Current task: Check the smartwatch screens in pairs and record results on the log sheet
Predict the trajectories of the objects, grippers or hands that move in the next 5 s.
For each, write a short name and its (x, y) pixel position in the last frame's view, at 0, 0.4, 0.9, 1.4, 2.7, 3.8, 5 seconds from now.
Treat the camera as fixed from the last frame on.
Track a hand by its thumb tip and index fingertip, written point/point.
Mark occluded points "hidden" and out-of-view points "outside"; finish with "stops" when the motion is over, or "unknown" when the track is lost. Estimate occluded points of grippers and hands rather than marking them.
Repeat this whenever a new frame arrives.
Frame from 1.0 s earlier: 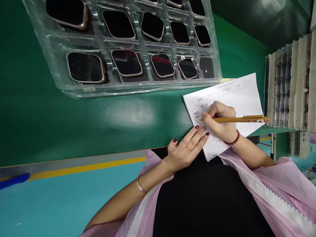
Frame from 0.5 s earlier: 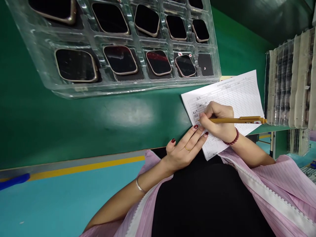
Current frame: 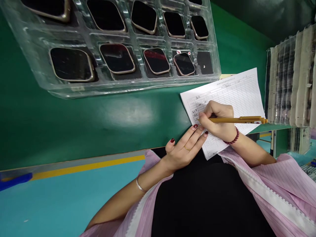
yellow pen: (235, 120) (235, 114) (235, 120) (235, 121) (239, 117) (238, 120) (242, 132)
white paper log sheet: (226, 107) (226, 106) (226, 106) (226, 106) (226, 106) (225, 107) (221, 113)
left hand: (198, 141)/(206, 136) (199, 141)/(206, 135) (199, 141)/(209, 136) (199, 141)/(206, 136) (199, 141)/(206, 136) (197, 140)/(206, 135) (212, 143)/(218, 131)
right hand: (201, 113)/(212, 123) (200, 112)/(213, 118) (202, 113)/(213, 122) (203, 113)/(213, 122) (205, 111)/(217, 120) (205, 112)/(215, 121) (226, 130)/(229, 115)

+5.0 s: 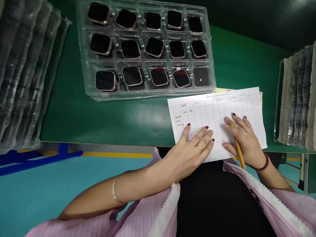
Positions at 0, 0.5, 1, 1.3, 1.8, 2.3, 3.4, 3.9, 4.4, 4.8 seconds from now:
yellow pen: (238, 147) (236, 146) (251, 140) (245, 142) (222, 146) (224, 145) (220, 145) (242, 140) (235, 139) (236, 139)
white paper log sheet: (217, 124) (212, 124) (208, 123) (215, 124) (213, 123) (217, 125) (210, 126) (204, 128) (208, 126) (214, 126)
left hand: (204, 153)/(213, 142) (200, 155)/(211, 144) (200, 158)/(211, 144) (200, 159)/(212, 143) (200, 154)/(210, 144) (198, 154)/(197, 141) (175, 143)/(184, 138) unknown
right hand: (223, 143)/(223, 126) (222, 144)/(221, 128) (236, 134)/(234, 119) (230, 138)/(228, 123) (210, 144)/(203, 131) (212, 138)/(206, 134) (209, 142)/(204, 133) (231, 133)/(226, 126) (234, 132)/(224, 127) (235, 131)/(224, 125)

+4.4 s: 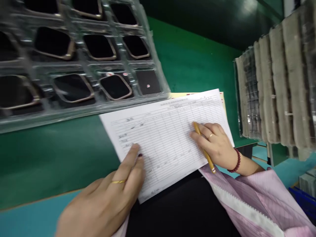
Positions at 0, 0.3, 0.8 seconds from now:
yellow pen: (204, 147) (205, 147) (208, 141)
white paper log sheet: (173, 138) (180, 138) (169, 132)

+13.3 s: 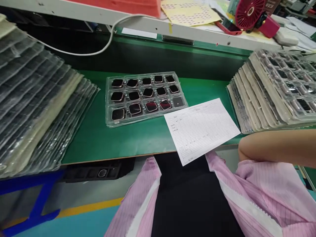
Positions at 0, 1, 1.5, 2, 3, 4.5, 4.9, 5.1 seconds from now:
yellow pen: hidden hidden hidden (213, 145) (230, 96) (227, 105) (230, 105) (233, 100)
white paper log sheet: (201, 129) (201, 129) (201, 129) (199, 132) (182, 101) (190, 107) (190, 112) (190, 106)

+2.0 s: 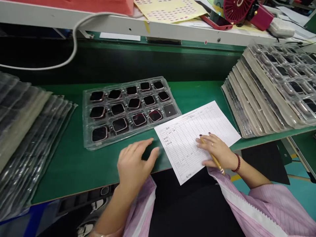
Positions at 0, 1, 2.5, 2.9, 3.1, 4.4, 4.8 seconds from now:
yellow pen: (213, 156) (227, 99) (224, 108) (227, 108) (230, 103) (233, 104) (233, 104)
white paper log sheet: (197, 139) (175, 107) (184, 113) (185, 118) (184, 111) (181, 110) (180, 111)
left hand: (158, 144)/(154, 138) (132, 103)/(135, 95) (137, 117)/(136, 96) (138, 115)/(142, 99) (140, 116)/(146, 103) (143, 116)/(145, 105) (143, 116)/(145, 105)
right hand: (202, 162)/(197, 146) (212, 93)/(212, 92) (213, 100)/(211, 98) (213, 98)/(212, 97) (216, 96)/(217, 95) (219, 94)/(220, 92) (219, 94)/(219, 93)

